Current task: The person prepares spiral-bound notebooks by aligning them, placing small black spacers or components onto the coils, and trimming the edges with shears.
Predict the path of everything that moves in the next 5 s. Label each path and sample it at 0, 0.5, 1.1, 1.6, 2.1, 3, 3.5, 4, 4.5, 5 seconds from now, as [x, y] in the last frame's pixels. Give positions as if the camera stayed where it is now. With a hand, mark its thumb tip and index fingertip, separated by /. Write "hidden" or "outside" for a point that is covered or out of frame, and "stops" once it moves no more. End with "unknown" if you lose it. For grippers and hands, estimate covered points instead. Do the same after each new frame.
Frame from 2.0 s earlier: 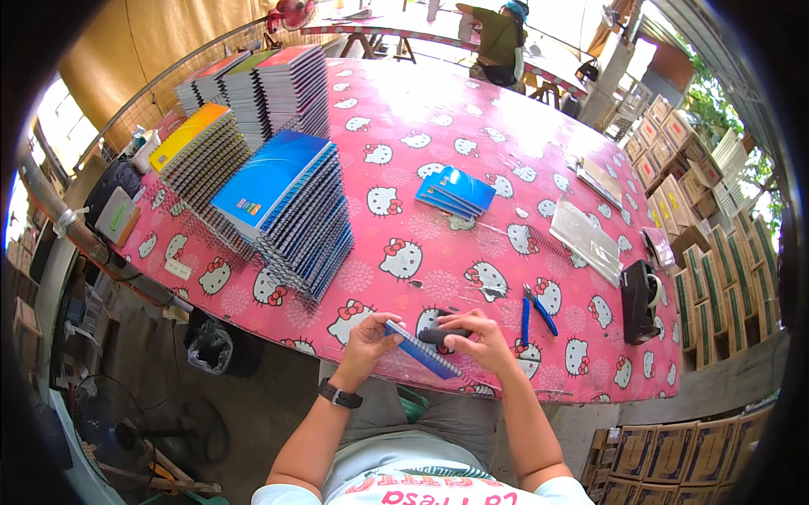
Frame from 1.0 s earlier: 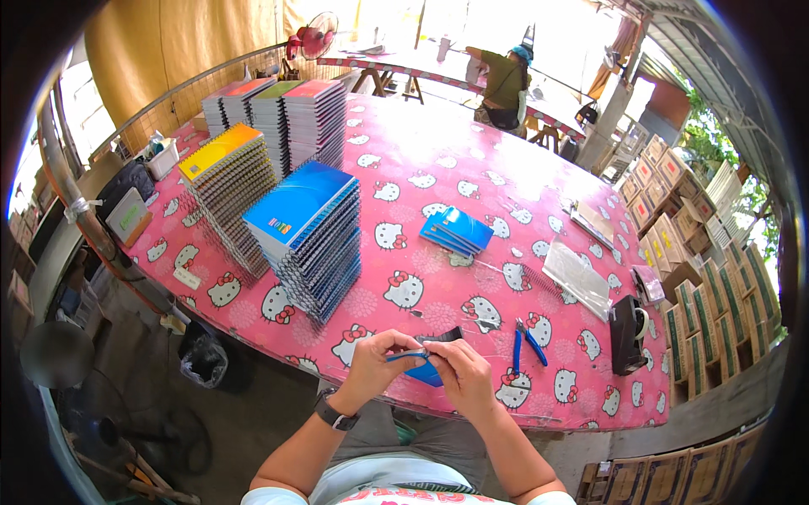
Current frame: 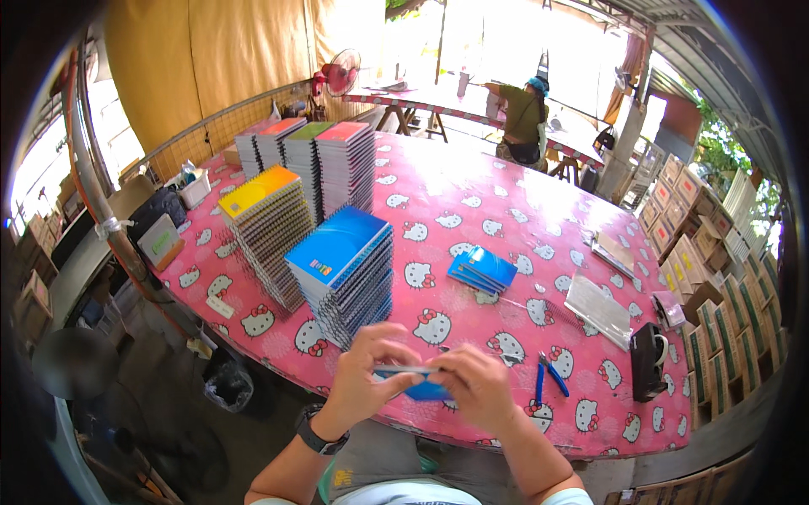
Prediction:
blue notebook: [417, 381] [340, 238] stops
blue notebook: [490, 266] [490, 266] [504, 270] [433, 385] [442, 398] [433, 398] [431, 402] [433, 403] [424, 399] [419, 400]
clear spiral coil: hidden hidden hidden [538, 291] [523, 304] [502, 413] [496, 426] [493, 427] [473, 429] [470, 419]
left hand: [418, 372]/[406, 339] [302, 248]/[293, 232] [416, 357]/[399, 341] [434, 384]/[455, 369] [440, 411]/[458, 401] [453, 413]/[463, 402] [455, 419]/[459, 409] [453, 422]/[453, 409] [435, 417]/[432, 401] [429, 416]/[430, 397]
right hand: [431, 378]/[436, 360] [382, 223]/[386, 209] [516, 281]/[525, 283] [503, 342]/[499, 335] [540, 327]/[536, 316] [474, 419]/[470, 398] [474, 381]/[485, 362] [465, 407]/[473, 377] [472, 411]/[475, 393] [480, 411]/[470, 397]

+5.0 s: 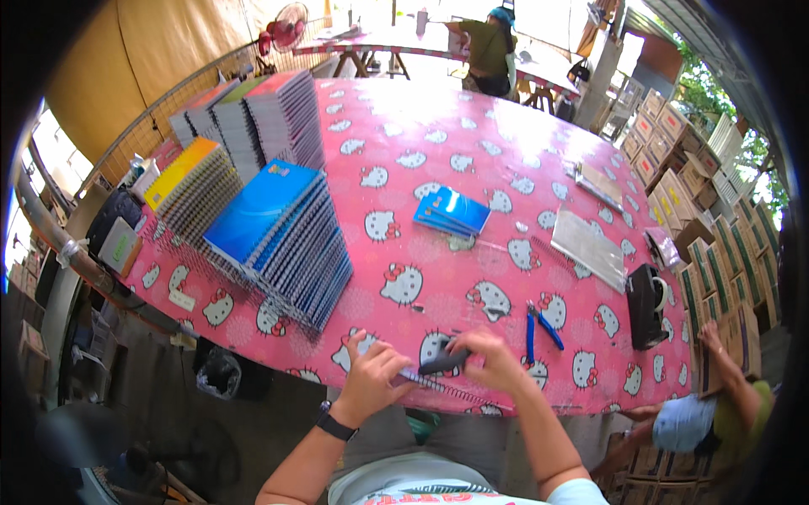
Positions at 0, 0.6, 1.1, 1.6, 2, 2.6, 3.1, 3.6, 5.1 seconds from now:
black rubber pad: [445, 359] [440, 345] [444, 326] [449, 317] stops
blue notebook: [398, 371] [408, 368] [420, 367] [421, 364] [417, 377] [379, 374] [333, 347] [270, 208] [264, 196]
blue notebook: [460, 208] [460, 208] [460, 208] [460, 208] [460, 208] [460, 208] [460, 208] [460, 208] [405, 369]
clear spiral coil: [455, 393] [417, 373] [427, 366] hidden hidden hidden hidden hidden hidden
left hand: [412, 386]/[410, 367] [405, 373]/[389, 353] [410, 367]/[397, 351] [418, 353]/[409, 339] [422, 368]/[415, 355] [377, 364]/[366, 356] [338, 316]/[311, 290] [219, 211]/[221, 199] [423, 378]/[432, 363]
right hand: [468, 378]/[454, 364] [460, 358]/[446, 341] [465, 340]/[454, 319] [423, 354]/[427, 333] [413, 368]/[426, 350] [377, 368]/[394, 351] [351, 329]/[335, 296] [301, 168]/[307, 145] [523, 268]/[523, 254]

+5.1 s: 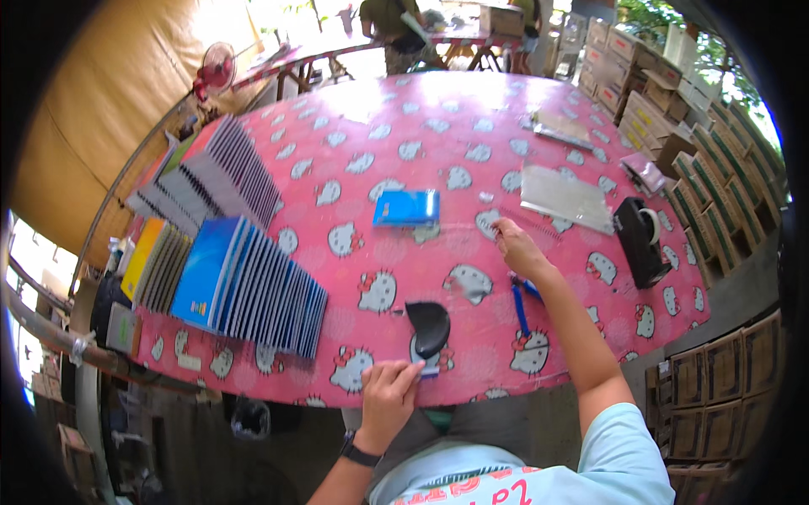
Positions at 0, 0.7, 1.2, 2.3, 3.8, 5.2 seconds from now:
black rubber pad: [429, 326] [429, 326] [422, 322] [446, 358] hidden [423, 340]
blue notebook: [407, 371] [408, 374] hidden [403, 376] [391, 376] [224, 348]
clear spiral coil: [470, 226] [466, 381] hidden [431, 383] hidden hidden
left hand: [417, 379]/[420, 364] [418, 381]/[416, 371] [419, 384]/[419, 373] [416, 386]/[411, 372] [390, 351]/[382, 332] [257, 345]/[234, 318]
right hand: [496, 240]/[493, 227] [451, 379]/[441, 368] [418, 342]/[407, 303] [448, 376]/[441, 359] [393, 349]/[386, 332] [312, 231]/[309, 221]

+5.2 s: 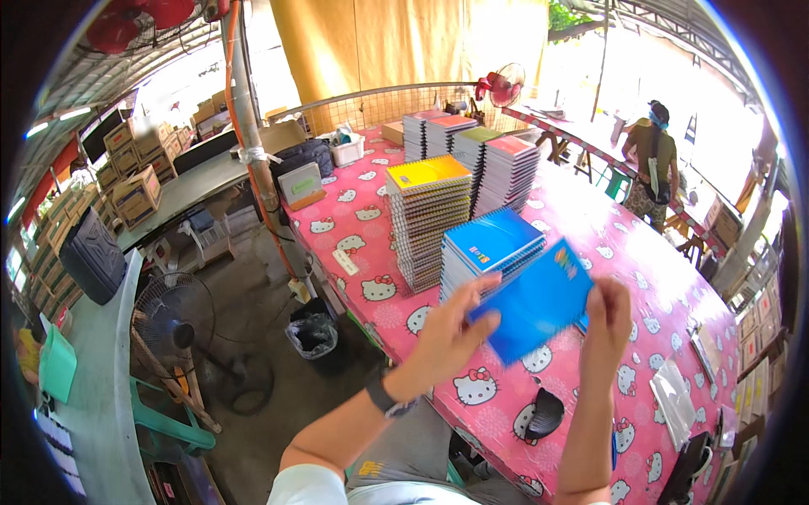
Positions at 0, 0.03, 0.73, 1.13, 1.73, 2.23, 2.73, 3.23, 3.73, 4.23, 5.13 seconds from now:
blue notebook: [536, 300] [528, 278] [496, 239] stops
blue notebook: [590, 321] [590, 321] [590, 321] [590, 321] [584, 313] [568, 315] [503, 394] [481, 395] [458, 397] [452, 401] [479, 405]
left hand: [498, 314]/[494, 284] [490, 288]/[485, 261] [462, 206]/[486, 219] [427, 223]/[435, 209] [499, 372]/[495, 356] [521, 419]/[522, 395] [493, 389]/[493, 377] [512, 387]/[510, 363] [520, 406]/[524, 397] [521, 412]/[519, 403] [506, 421]/[512, 412]
right hand: [588, 288]/[588, 281] [581, 266]/[581, 258] [561, 228]/[548, 217] [590, 268]/[595, 254] [582, 309]/[589, 297] [546, 336]/[549, 325] [534, 389]/[538, 380] [497, 392]/[516, 377] [484, 381]/[495, 366] [489, 379]/[494, 365] [533, 413]/[531, 402]

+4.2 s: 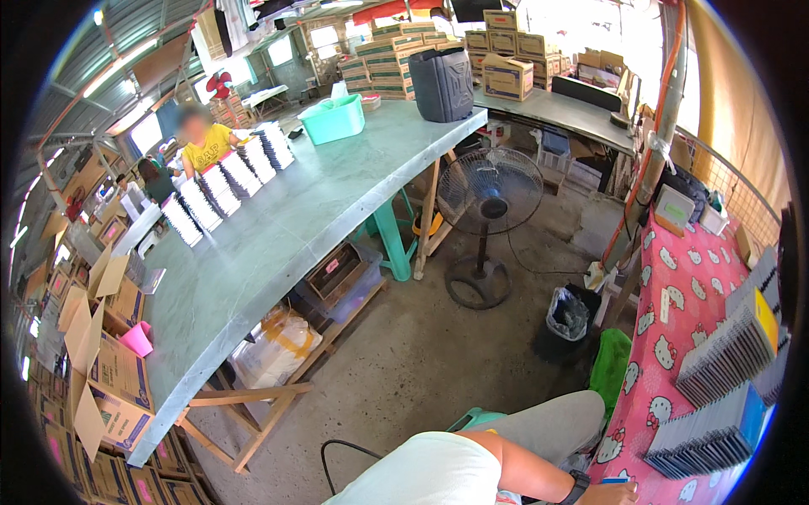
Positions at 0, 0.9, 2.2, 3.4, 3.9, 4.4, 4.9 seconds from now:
blue notebook: [614, 481] [620, 500] outside outside outside outside outside
left hand: outside outside outside outside outside/[635, 495] outside outside
right hand: [628, 495]/[638, 492] outside outside outside outside outside outside

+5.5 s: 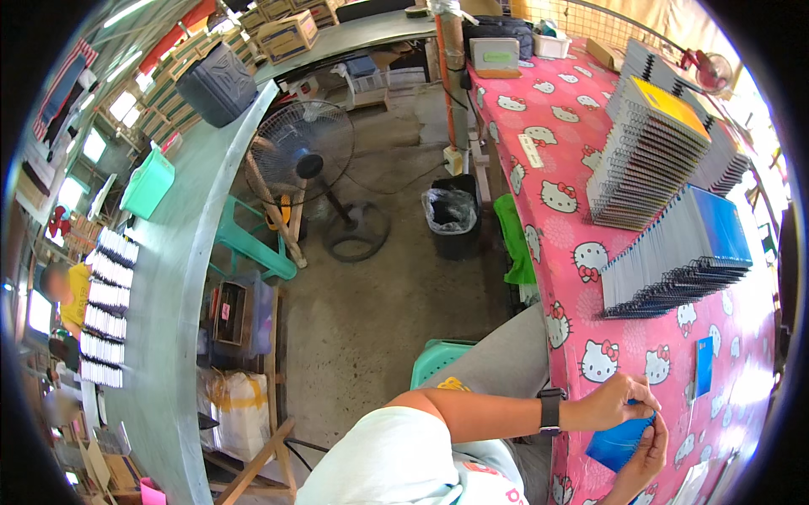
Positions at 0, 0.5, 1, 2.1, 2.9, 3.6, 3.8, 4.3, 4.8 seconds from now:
blue notebook: [621, 439] [618, 445] [607, 442] [754, 245] [728, 230] stops
blue notebook: [703, 366] [703, 366] [703, 366] [703, 366] [703, 366] [703, 364] [656, 392] [616, 431] [616, 423]
left hand: [647, 415]/[655, 408] [643, 424]/[649, 416] [634, 424]/[642, 417] [704, 198]/[695, 180] [671, 152]/[672, 140] [632, 362]/[650, 311] [622, 392]/[639, 363] [586, 422]/[612, 421] [607, 395]/[623, 398]
right hand: [649, 428]/[654, 416] [644, 433]/[655, 422] [633, 423]/[642, 429] [748, 369]/[771, 348] [733, 258]/[734, 255] [691, 371]/[702, 375] [644, 403]/[661, 399] [607, 428]/[614, 424] outside

